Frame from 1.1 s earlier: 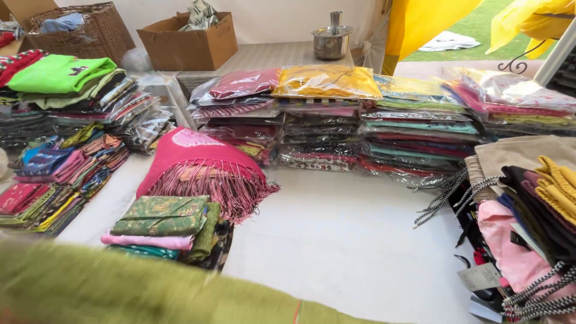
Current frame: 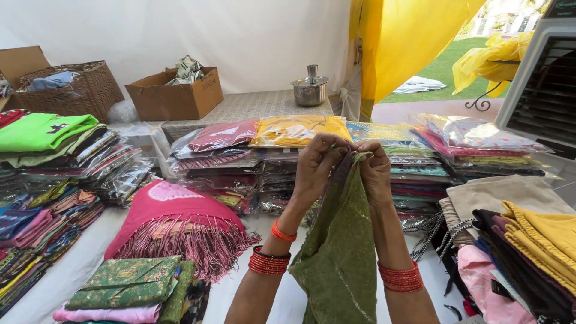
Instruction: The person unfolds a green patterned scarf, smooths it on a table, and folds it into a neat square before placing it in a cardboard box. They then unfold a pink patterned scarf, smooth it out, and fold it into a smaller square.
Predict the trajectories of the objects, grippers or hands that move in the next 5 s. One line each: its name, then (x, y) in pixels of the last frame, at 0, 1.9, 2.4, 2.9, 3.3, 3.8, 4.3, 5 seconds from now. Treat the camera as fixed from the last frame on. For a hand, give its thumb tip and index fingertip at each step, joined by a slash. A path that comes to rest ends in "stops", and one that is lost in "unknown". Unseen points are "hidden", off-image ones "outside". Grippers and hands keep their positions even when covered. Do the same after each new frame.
green patterned scarf with purple border: (342, 248) (336, 219) (321, 193) (304, 198) (297, 222) (350, 228) (342, 303) (329, 308)
left hand: (341, 150)/(343, 143) (355, 75)/(355, 67) unknown
right hand: (363, 153)/(361, 149) outside/(343, 301) outside/(361, 291) (346, 307)/(352, 294) (392, 267)/(406, 259) (512, 180)/(526, 172) (460, 211)/(476, 194) (387, 223)/(389, 215)

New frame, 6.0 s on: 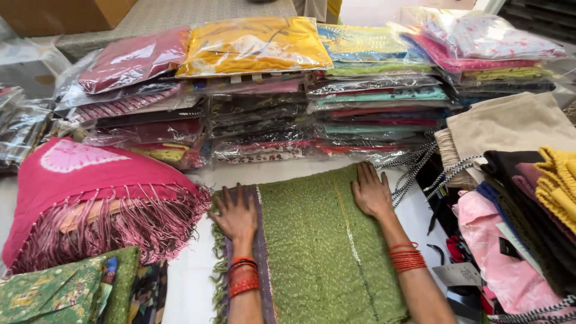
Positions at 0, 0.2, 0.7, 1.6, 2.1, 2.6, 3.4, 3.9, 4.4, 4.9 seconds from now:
green patterned scarf with purple border: (311, 252) (311, 251) (307, 257) (321, 271) (321, 263) (314, 267) (318, 270) (322, 272) (316, 256) (310, 252)
left hand: (257, 197)/(242, 183) (252, 199)/(237, 185) (303, 217)/(281, 200) (301, 264)/(278, 240) outside/(301, 289) outside/(262, 299) (309, 284)/(290, 254) (274, 295)/(246, 269) (309, 212)/(288, 189) (251, 202)/(237, 186)
right hand: (353, 182)/(361, 164) (352, 183)/(360, 166) (295, 229)/(300, 213) (360, 267)/(372, 238) (345, 297)/(352, 263) (402, 299)/(422, 267) (335, 240)/(345, 210) (401, 254)/(407, 226) (305, 220)/(302, 198) (347, 191)/(352, 171)

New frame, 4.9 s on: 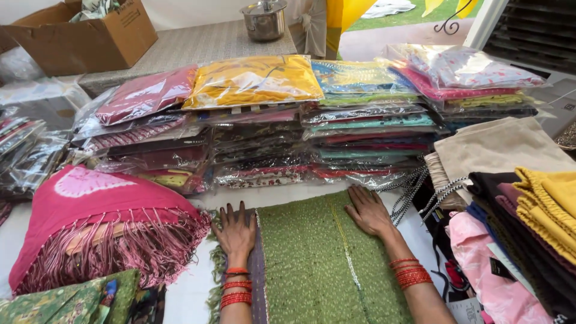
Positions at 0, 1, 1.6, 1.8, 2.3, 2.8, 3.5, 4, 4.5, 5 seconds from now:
green patterned scarf with purple border: (311, 265) (311, 267) (313, 280) (315, 281) (314, 278) (313, 278) (314, 282) (320, 277) (311, 275) (318, 280)
left hand: (255, 216)/(242, 201) (269, 271)/(257, 248) (346, 318)/(338, 287) outside/(401, 313) outside/(407, 305) outside/(410, 317) outside (332, 315)/(319, 280) outside/(258, 304) (335, 291)/(321, 261)
right hand: (346, 206)/(351, 186) (381, 263)/(393, 237) outside/(434, 299) outside/(430, 301) (433, 323)/(437, 293) outside/(445, 319) outside/(434, 313) (345, 307)/(355, 272) (408, 312)/(423, 281) (321, 304)/(319, 273)

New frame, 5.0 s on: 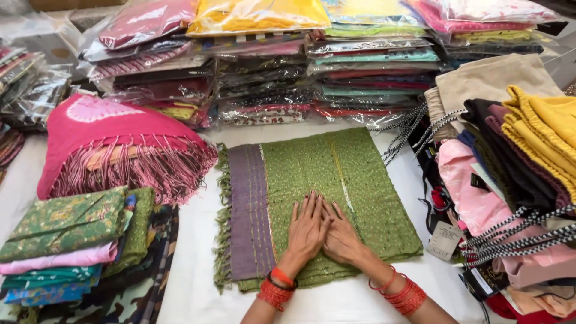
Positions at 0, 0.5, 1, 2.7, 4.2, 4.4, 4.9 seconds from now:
green patterned scarf with purple border: (313, 209) (308, 203) (312, 206) (268, 222) (270, 204) (264, 207) (262, 209)
left hand: (329, 216)/(316, 193) (268, 235)/(248, 212) (316, 232)/(299, 209) (300, 303)/(306, 299) (264, 177)/(254, 162) (317, 238)/(322, 227) (315, 260)/(330, 246)
right hand: (316, 228)/(314, 203) (380, 205)/(395, 181) (397, 222)/(421, 212) (236, 260)/(228, 240) (274, 208)/(265, 197) (279, 207)/(272, 183) (266, 155)/(269, 136)

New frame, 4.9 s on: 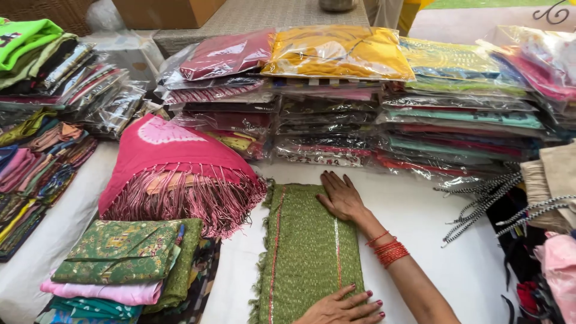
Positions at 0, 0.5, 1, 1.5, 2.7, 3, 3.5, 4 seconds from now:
green patterned scarf with purple border: (308, 254) (318, 272) (314, 264) (313, 263) (317, 268) stops
left hand: outside/(381, 315) (310, 221)/(317, 224) (313, 203)/(312, 185) (313, 202)/(314, 182) (298, 286)/(282, 264) (281, 248)/(255, 238) (296, 254)/(277, 244) (290, 254)/(274, 225)
right hand: (318, 195)/(323, 174) (323, 235)/(330, 205) outside outside (348, 186)/(357, 172) (362, 242)/(372, 227) (351, 264)/(363, 258) (362, 259)/(366, 236)

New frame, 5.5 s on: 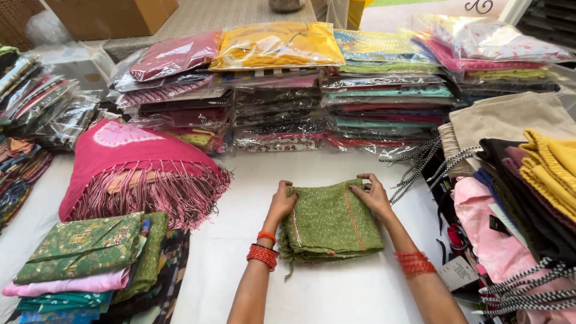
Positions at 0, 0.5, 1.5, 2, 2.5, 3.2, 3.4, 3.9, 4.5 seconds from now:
green patterned scarf with purple border: (330, 221) (326, 213) (329, 219) (334, 221) (334, 230) (338, 228) (339, 230) (213, 208) (98, 263)
left hand: (296, 196)/(288, 183) (332, 187)/(320, 173) (300, 205)/(295, 187) (341, 222)/(327, 198) (317, 244)/(296, 220) (313, 232)/(284, 213) (312, 231)/(291, 207) (165, 184)/(170, 174) (47, 281)/(50, 261)
right hand: (351, 188)/(359, 176) (312, 205)/(318, 180) (348, 203)/(357, 182) (322, 240)/(328, 209) (365, 239)/(384, 213) (368, 231)/(392, 208) (367, 235)/(377, 210) (257, 200)/(250, 182) (131, 284)/(128, 256)

